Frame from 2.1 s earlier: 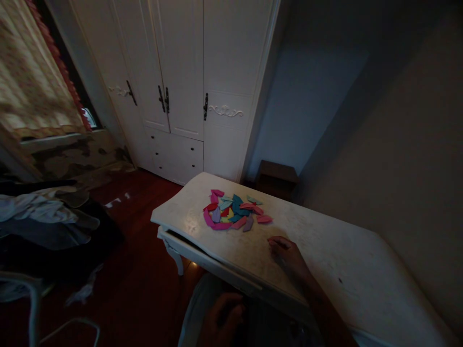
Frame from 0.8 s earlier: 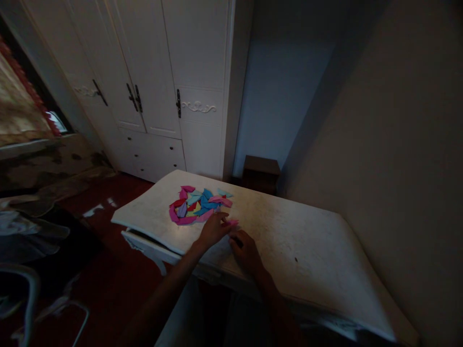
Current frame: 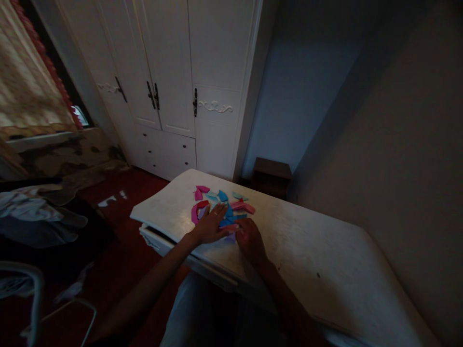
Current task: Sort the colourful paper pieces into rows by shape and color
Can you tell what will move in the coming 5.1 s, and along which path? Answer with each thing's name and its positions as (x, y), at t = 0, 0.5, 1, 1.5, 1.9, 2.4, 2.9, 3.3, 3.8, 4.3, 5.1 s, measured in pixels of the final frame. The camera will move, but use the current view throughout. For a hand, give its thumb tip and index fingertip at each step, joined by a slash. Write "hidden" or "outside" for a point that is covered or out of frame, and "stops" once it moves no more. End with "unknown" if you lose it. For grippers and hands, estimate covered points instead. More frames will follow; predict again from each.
small pink paper boat: hidden hidden hidden hidden hidden hidden (267, 222) (270, 228) (265, 236) (267, 234) (375, 239)
long pink paper boat: (230, 228) (227, 232) (225, 232) (223, 232) (221, 231) (223, 231) (224, 230) hidden hidden hidden (215, 234)
long lavender paper boat: (225, 231) (225, 231) (225, 231) (225, 231) (225, 231) (225, 231) (225, 231) (242, 238) (239, 233) (233, 233) (233, 233)
blue paper boat: (223, 197) (228, 194) (234, 193) stops
left hand: (229, 231)/(227, 208) (205, 211)/(205, 201) (220, 232)/(223, 215) (215, 234)/(219, 216) (214, 231)/(218, 214) (219, 230)/(215, 208) (219, 233)/(220, 216) (241, 246)/(241, 230) (233, 239)/(235, 227) (235, 240)/(238, 231) (288, 268)/(289, 263)
right hand: (238, 230)/(233, 223) (230, 208)/(229, 201) (224, 222)/(220, 214) (217, 200)/(213, 192) (220, 190)/(219, 188) (230, 223)/(227, 210) (264, 244)/(260, 229) (268, 249)/(262, 236) (268, 242)/(268, 232) (267, 239)/(267, 232) (371, 241)/(371, 242)

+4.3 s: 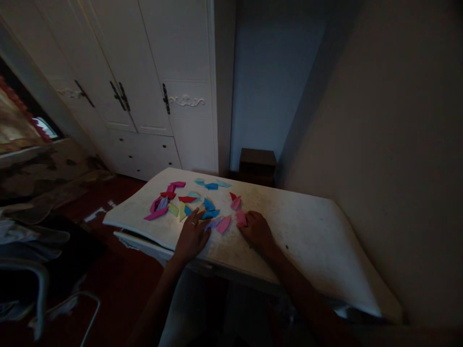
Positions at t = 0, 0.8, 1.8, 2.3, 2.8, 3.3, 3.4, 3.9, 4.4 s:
small pink paper boat: (241, 219) (338, 209) (332, 205) stops
small pink paper boat: (224, 225) (224, 225) (224, 225) (224, 225) (224, 222) (229, 223) (228, 221) (249, 228) (256, 223)
left hand: (209, 230)/(212, 221) (258, 246)/(261, 242) (257, 246)/(260, 245) (256, 248)/(260, 249) (221, 238)/(228, 230) (220, 228)/(226, 218) (222, 226)/(226, 214) (234, 222)/(237, 210) (255, 230)/(256, 224)
right hand: (241, 224)/(242, 218) (335, 210)/(337, 212) (327, 213)/(337, 209) (288, 230)/(284, 230) (274, 239)/(272, 237) stops

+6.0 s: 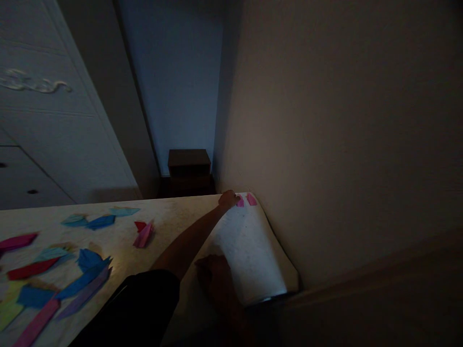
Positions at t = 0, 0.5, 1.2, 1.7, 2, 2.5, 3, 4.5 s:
small pink paper boat: (144, 235) (144, 235) (144, 235) (144, 235) (144, 235) (150, 242) (132, 266) (105, 304)
left hand: (239, 198)/(236, 197) (241, 204)/(240, 202) (214, 238)/(217, 233) (119, 311)/(134, 300) (111, 313)/(127, 303) (102, 314)/(120, 302) (97, 300)/(117, 278) (97, 310)/(108, 306)
right hand: (200, 268)/(193, 263) (202, 267)/(192, 263) (200, 266)/(196, 264) (184, 258)/(189, 255) (146, 238)/(162, 225) (144, 245)/(150, 232) (132, 267)/(133, 256) (104, 310)/(116, 297)

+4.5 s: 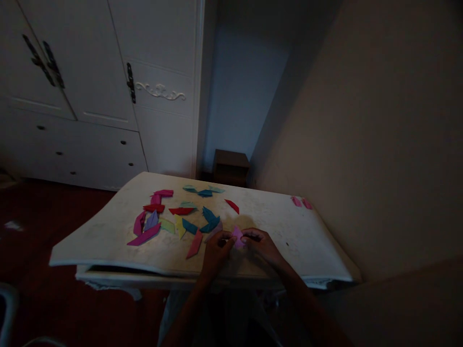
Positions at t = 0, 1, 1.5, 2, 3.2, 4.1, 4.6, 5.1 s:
small pink paper boat: (238, 237) (289, 200) stops
long magenta paper boat: (145, 236) (145, 236) (145, 236) (145, 236) (149, 235) (159, 238) stops
left hand: (236, 238)/(234, 240) (236, 234)/(232, 237) (237, 234)/(232, 236) (234, 234)/(231, 235) (147, 239)/(139, 230) (151, 241)/(153, 230) (154, 225)/(156, 215) (151, 217)/(151, 209)
right hand: (242, 239)/(239, 236) (290, 200)/(288, 204) (286, 207)/(284, 204) (284, 211)/(281, 207) (272, 248)/(267, 243) stops

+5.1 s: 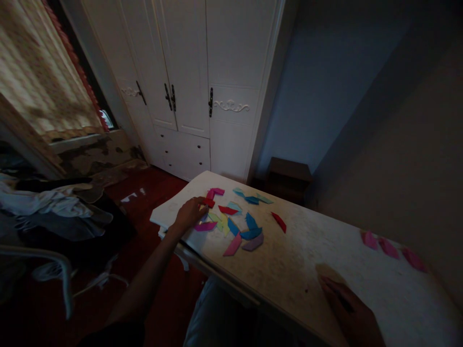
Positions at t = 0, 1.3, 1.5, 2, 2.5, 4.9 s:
small magenta paper boat: (211, 195) (208, 189) (212, 186) (319, 209) hidden (353, 232)
left hand: (206, 208)/(207, 201) (208, 194)/(207, 191) (213, 189)/(209, 190) (319, 211)/(308, 208) unknown
right hand: (325, 288)/(320, 280) (327, 288)/(320, 280) (327, 288)/(319, 279) (329, 284)/(317, 275) (329, 285)/(319, 275) (252, 209)/(249, 207)

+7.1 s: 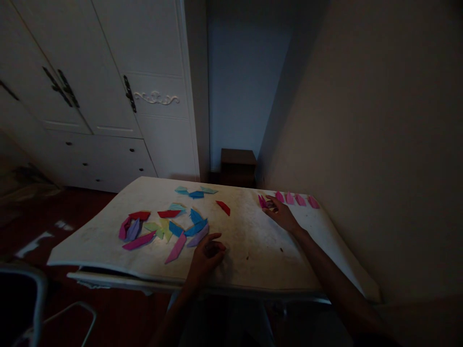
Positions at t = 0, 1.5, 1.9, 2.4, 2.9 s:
small magenta paper boat: (263, 201) (267, 194) (271, 194) stops
left hand: (226, 252)/(221, 236) (233, 256)/(231, 263) (231, 256)/(231, 261) (228, 254)/(230, 252) (193, 224)/(193, 219)
right hand: (264, 208)/(264, 197) (262, 200)/(264, 197) (263, 200)/(268, 194) (259, 215)/(260, 207) (265, 242)/(260, 238)

